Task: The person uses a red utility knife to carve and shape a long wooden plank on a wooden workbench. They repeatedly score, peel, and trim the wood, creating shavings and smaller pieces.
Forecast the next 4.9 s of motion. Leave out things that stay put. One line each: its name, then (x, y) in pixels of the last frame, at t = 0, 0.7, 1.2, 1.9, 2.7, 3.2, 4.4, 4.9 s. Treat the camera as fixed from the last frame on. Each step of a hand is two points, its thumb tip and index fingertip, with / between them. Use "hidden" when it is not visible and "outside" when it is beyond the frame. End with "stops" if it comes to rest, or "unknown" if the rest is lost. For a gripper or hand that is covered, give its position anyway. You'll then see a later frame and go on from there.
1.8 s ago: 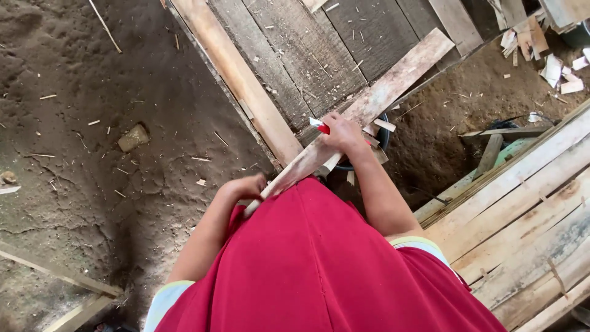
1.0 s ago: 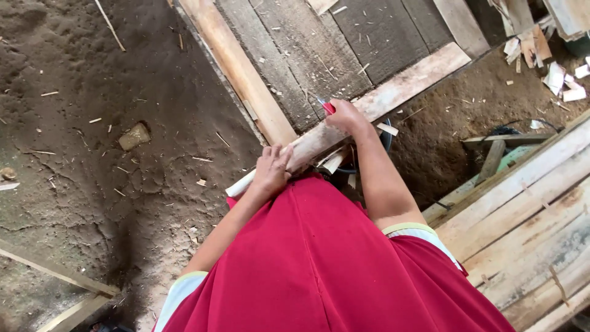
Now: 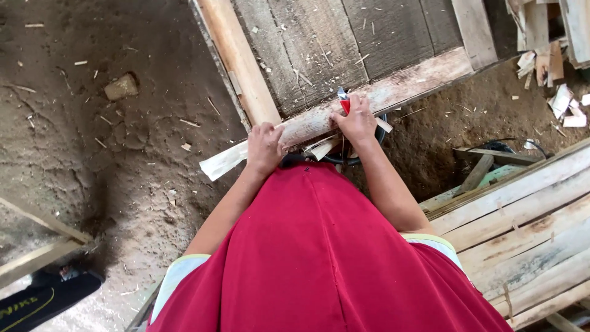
red utility knife: (346, 105) (298, 127) (278, 118) (287, 133) (285, 132) (285, 133) (292, 147) (286, 133)
right hand: (332, 117)/(349, 104) (296, 133)/(297, 126) (279, 126)/(282, 121) (285, 136)/(292, 138) (282, 135)/(292, 139) (286, 135)/(292, 138) (293, 150)/(301, 153) (283, 136)/(290, 138)

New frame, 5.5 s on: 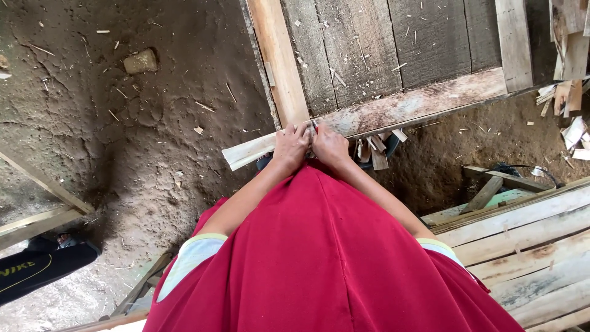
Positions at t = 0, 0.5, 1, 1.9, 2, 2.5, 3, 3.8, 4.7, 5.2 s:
red utility knife: (315, 129) (314, 132) (318, 147) (326, 119) (326, 119) (329, 120) (330, 125) (318, 133) (376, 123) (420, 163)
short pale wood offcut: hidden hidden hidden hidden hidden hidden hidden (254, 162) (309, 152) hidden
left hand: (305, 141)/(307, 134) (306, 140)/(309, 131) (302, 144)/(305, 137) (311, 127)/(303, 123) (311, 126)/(304, 124) (309, 141)/(304, 130) (309, 139)/(309, 131) (309, 132)/(305, 131) (332, 149)/(334, 137) (396, 158)/(393, 155)
right hand: (316, 134)/(319, 137) (316, 135)/(321, 140) (324, 150)/(328, 154) (320, 128)/(326, 120) (320, 130)/(325, 118) (325, 129)/(327, 118) (330, 142)/(326, 117) (315, 142)/(322, 129) (368, 123)/(368, 114) (423, 164)/(421, 153)

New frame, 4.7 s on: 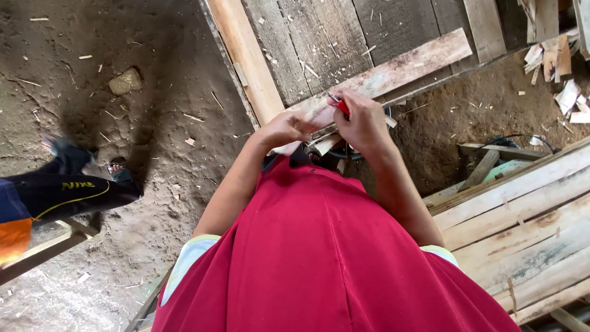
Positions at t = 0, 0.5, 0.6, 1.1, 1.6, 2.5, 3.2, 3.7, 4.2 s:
red utility knife: (343, 107) (393, 142) (397, 142) (354, 146) (320, 151) (312, 152) (318, 156) stops
left hand: (310, 140)/(310, 129) (375, 141)/(373, 139) (381, 144)/(383, 138) (336, 136)/(338, 133) (263, 135)/(251, 120) stops
right hand: (336, 109)/(334, 99) (396, 142)/(393, 132) (398, 145)/(397, 135) (351, 150)/(351, 138) (317, 155)/(322, 142) (313, 157)/(321, 129) (314, 152)/(321, 129) stops

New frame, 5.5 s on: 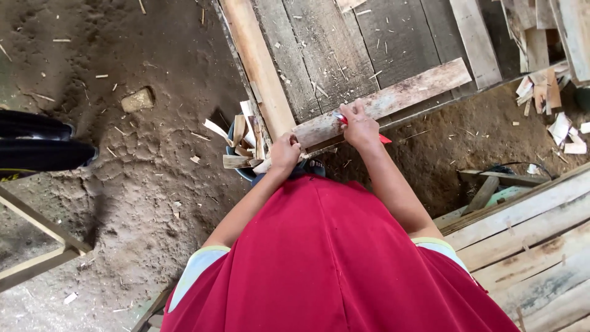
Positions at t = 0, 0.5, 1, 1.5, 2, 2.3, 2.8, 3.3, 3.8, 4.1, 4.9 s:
red utility knife: (355, 125) (363, 114) (372, 116) (403, 108) (442, 90) (449, 89) (460, 83) (433, 87) (352, 90) (349, 53) outside
long mottled wooden plank: (381, 103) (387, 105) (389, 109) (390, 111) (385, 116) (381, 118) (374, 121) (379, 117) (389, 125) stops
narrow pale wood strip: (349, 4) (349, 4) (349, 4) (349, 4) (349, 4) (349, 4) (349, 4) (349, 4) (349, 4) (349, 4) outside
left hand: (298, 144)/(297, 141) (296, 143)/(300, 140) (308, 144)/(305, 132) (323, 143)/(323, 130) (319, 134)/(316, 129) (325, 131)/(322, 127) (346, 126)/(344, 120) (349, 129)/(348, 119) (326, 121)/(317, 103) (327, 101)/(319, 79) (321, 93)/(315, 88)
right hand: (345, 128)/(342, 108) (353, 119)/(356, 111) (361, 123)/(361, 109) (393, 113)/(414, 93) (428, 102)/(447, 91) (437, 101)/(452, 92) (442, 97)/(464, 84) (430, 93)/(435, 88) (350, 89)/(351, 87) (345, 53)/(348, 51) outside

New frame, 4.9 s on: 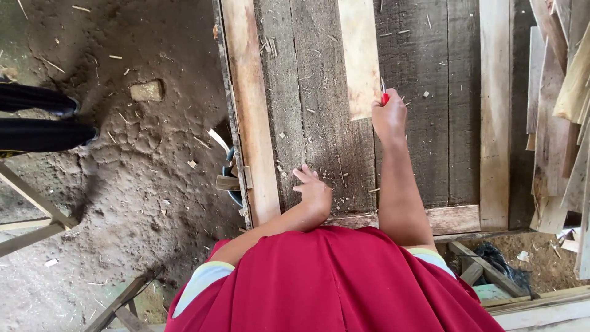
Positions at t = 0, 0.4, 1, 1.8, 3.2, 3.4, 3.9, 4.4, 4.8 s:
red utility knife: (385, 100) (354, 97) (339, 167) (386, 210) outside outside outside outside (507, 174)
narrow pale wood strip: (360, 53) (322, 41) hidden hidden (572, 8) stops
left hand: (314, 187)/(312, 176) (322, 192)/(314, 175) (324, 188)/(314, 171) (326, 201)/(312, 171) outside outside outside (582, 101)/(557, 66) (438, 124)/(402, 96)
right hand: (378, 103)/(379, 103) (341, 80)/(344, 74) (324, 171)/(334, 163) (388, 213)/(384, 210) outside outside outside (582, 166)/(577, 167) (503, 182)/(496, 179)

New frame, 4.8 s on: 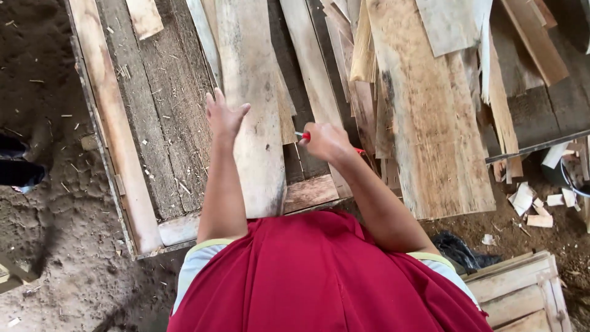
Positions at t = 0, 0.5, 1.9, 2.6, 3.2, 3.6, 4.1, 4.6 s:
red utility knife: (309, 137) (429, 76) (390, 100) (224, 218) (182, 235) (140, 232) (17, 232) outside
shorter pale grey veneer sheet: (447, 24) (433, 19) (386, 35) (260, 110) stops
left hand: (253, 108)/(218, 90) (381, 101)/(386, 81) (335, 30)/(324, 16) (216, 177)/(214, 164) (183, 233)/(190, 225) (143, 238)/(148, 235) (7, 243)/(19, 232) outside
right hand: (304, 144)/(305, 144) (422, 76)/(426, 70) (386, 79)/(388, 81) (213, 206)/(225, 197) (162, 226)/(169, 220) (122, 226)/(127, 221) (1, 220)/(8, 219) outside

